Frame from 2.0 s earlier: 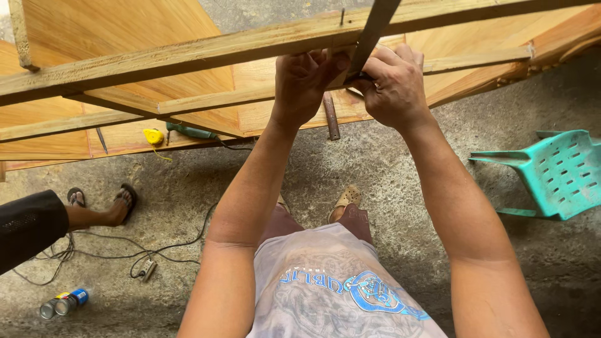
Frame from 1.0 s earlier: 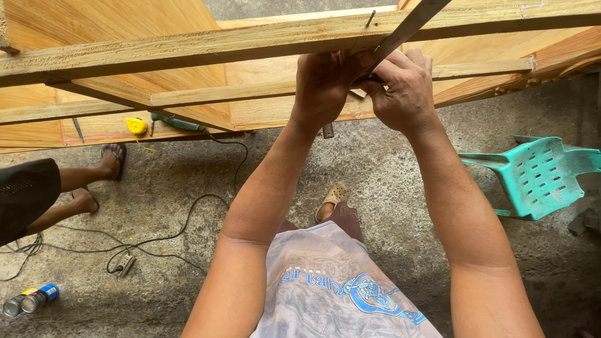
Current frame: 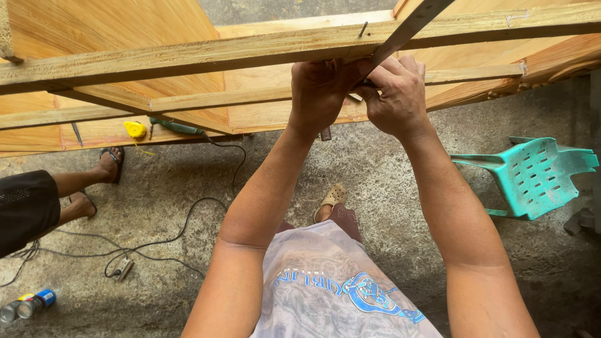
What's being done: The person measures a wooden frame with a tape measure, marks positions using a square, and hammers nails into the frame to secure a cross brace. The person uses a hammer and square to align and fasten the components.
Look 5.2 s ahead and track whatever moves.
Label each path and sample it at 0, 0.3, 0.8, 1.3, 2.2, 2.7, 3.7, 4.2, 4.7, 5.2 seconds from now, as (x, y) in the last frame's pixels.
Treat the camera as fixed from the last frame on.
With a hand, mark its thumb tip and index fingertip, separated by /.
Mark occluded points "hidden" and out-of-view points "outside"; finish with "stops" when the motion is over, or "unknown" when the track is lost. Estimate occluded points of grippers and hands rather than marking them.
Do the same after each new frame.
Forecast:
steel try square: (402, 36) (403, 36) (408, 33) (439, 34) (342, 158) (278, 94) stops
claw hammer with wooden handle: (326, 133) (326, 133) (326, 133) (326, 133) hidden hidden (542, 26) (454, 50) (491, 14) (556, 43)
short wooden cross brace: hidden hidden hidden hidden hidden hidden (338, 87) (330, 95) (332, 90) (340, 102)
left hand: (362, 63)/(364, 54) (365, 66)/(365, 58) (367, 66)/(368, 59) (380, 75)/(381, 70) (374, 76)/(370, 55) (372, 77)/(370, 64) (368, 83)/(366, 68) (367, 84)/(362, 67) (352, 84)/(348, 72) (321, 137)/(312, 113)
right hand: (350, 84)/(354, 76) (355, 86)/(355, 75) (357, 85)/(360, 74) (366, 89)/(363, 79) (333, 205)/(334, 201) (318, 133)/(321, 127) (521, 80)/outside (480, 102)/outside (507, 82)/outside (510, 113)/outside

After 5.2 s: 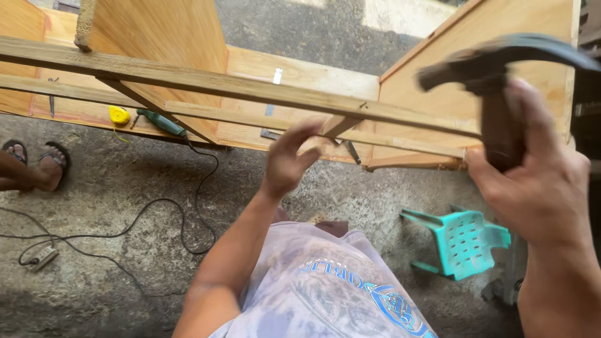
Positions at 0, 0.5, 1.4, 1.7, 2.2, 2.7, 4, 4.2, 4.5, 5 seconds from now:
claw hammer with wooden handle: (500, 113) (445, 140) (444, 142) outside (434, 128) (414, 136) (309, 161) (304, 146) (295, 139) (306, 145)
short wooden cross brace: (340, 126) (331, 150) (345, 143) (350, 140) (352, 134) (350, 137) (349, 77) (367, 73) (384, 86) (381, 86)
left hand: (319, 152)/(316, 130) (306, 106)/(325, 89) (311, 110)/(338, 95) (311, 110)/(338, 93) (311, 105)/(341, 88) (317, 110)/(344, 95) (339, 93)/(341, 92) (349, 96)/(351, 96) (365, 101)/(365, 94) (362, 107)/(360, 97)
right hand: (469, 153)/(515, 81) (445, 178)/(464, 103) (449, 189)/(467, 123) (470, 169)/(504, 93) (460, 167)/(476, 124) (436, 172)/(455, 98) (322, 163)/(320, 146) (327, 152)/(326, 132) (327, 148)/(322, 130) (342, 156)/(336, 132)

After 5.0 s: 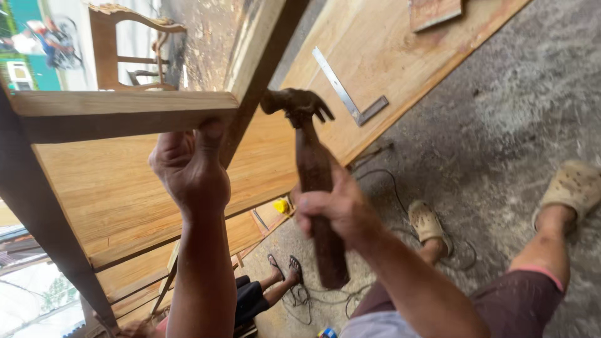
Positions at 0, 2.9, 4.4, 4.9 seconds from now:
claw hammer with wooden handle: (314, 171) (317, 190) (408, 207) (400, 213)
short wooden cross brace: (127, 115) hidden (186, 193) (186, 193)
left hand: (216, 120)/(207, 105) (297, 235)/(297, 228) (302, 176)/(296, 163) (304, 179)/(301, 169)
right hand: (299, 195)/(295, 139) outside/(449, 303) (397, 219)/(403, 185) (392, 227)/(396, 192)

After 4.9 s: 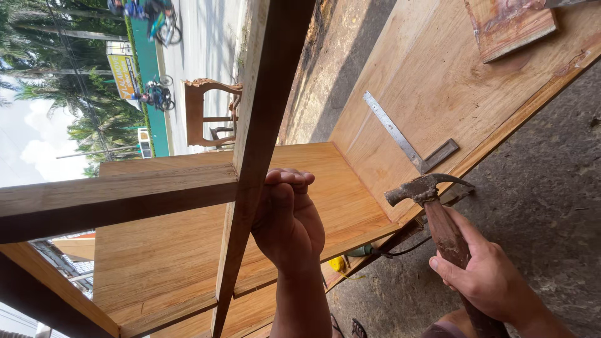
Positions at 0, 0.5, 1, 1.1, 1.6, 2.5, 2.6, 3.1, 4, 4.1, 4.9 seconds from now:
claw hammer with wooden handle: (448, 239) (449, 246) (451, 250) (453, 250) (453, 252) (374, 275) (377, 269) (383, 265) (394, 275) (358, 267) (366, 287)
short wooden cross brace: (117, 197) (117, 197) (117, 197) (117, 197) (117, 197) (117, 197) (117, 197) (145, 177) (151, 181) (139, 176) (160, 169)
small nail: (270, 185) (279, 180) (288, 179) (292, 178) (295, 176) (250, 205) (249, 197) stops
left hand: (283, 189)/(278, 177) (276, 187)/(272, 174) (277, 191)/(273, 178) (277, 192)/(273, 178) (275, 192)/(269, 180) (285, 199)/(277, 183) (293, 220)/(287, 197) (139, 230)/(168, 144) (149, 212)/(184, 151) (150, 206)/(183, 147) (175, 195)/(196, 140)
right hand: (435, 258)/(444, 212) (436, 266)/(443, 219) (438, 266)/(449, 219) (436, 265)/(450, 220) (435, 265)/(445, 219) (353, 295)/(349, 235) (355, 294)/(354, 232) (358, 279)/(363, 232) (360, 279)/(369, 219) (348, 293)/(353, 230) (346, 299)/(357, 221)

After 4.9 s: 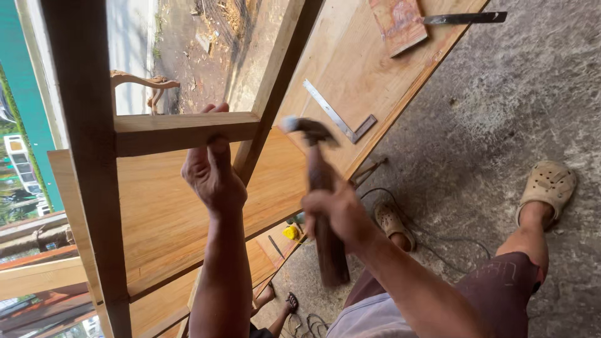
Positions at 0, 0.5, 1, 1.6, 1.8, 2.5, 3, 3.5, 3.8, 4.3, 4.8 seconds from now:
claw hammer with wooden handle: (321, 188) (466, 176) (544, 239) (403, 156) (322, 165) (307, 179) (329, 165) (313, 164) (312, 170) (312, 174) (297, 182)
flat metal blade: (465, 18) (465, 18) (377, 43) (365, 34) stops
short wooden cross brace: (185, 132) (179, 136) (179, 136) (179, 136) (146, 152) (162, 142) (169, 136) (151, 145) (152, 144) (157, 148) (157, 148)
left hand: (212, 137)/(211, 110) (430, 110)/(425, 79) (382, 62)/(385, 59) (270, 183)/(251, 180) (181, 162)/(167, 126) (195, 145)/(189, 109) (203, 145)/(197, 106) (197, 150)/(187, 113) (199, 155)/(191, 125) (207, 146)/(195, 113) (205, 151)/(196, 120)
right hand: (312, 191)/(310, 156) (447, 184)/(463, 161) (522, 234)/(545, 220) (390, 173)/(393, 143) (320, 190)/(312, 150) (312, 193)/(306, 152) (314, 183)/(312, 145) (295, 188)/(289, 154) (307, 197)/(297, 161) (306, 189)/(297, 146) (299, 197)/(292, 152)

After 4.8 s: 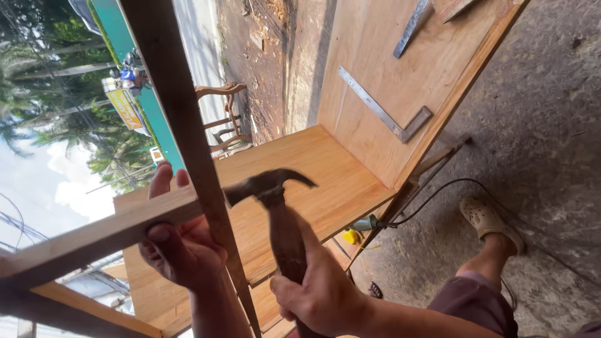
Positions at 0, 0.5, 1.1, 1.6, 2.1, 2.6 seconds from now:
claw hammer with wooden handle: (288, 244) (286, 232) (293, 250) outside hidden outside
short wooden cross brace: (108, 238) (104, 228) (116, 237) (127, 243) (123, 225) (101, 260)
left hand: (152, 240)/(159, 187) (152, 240)/(155, 189) (173, 247)/(174, 200) (130, 291)/(114, 277) (120, 254)/(114, 245) (53, 301)/(72, 272)
right hand: (286, 271)/(286, 200) (287, 267)/(286, 200) (286, 287)/(277, 205) outside unknown

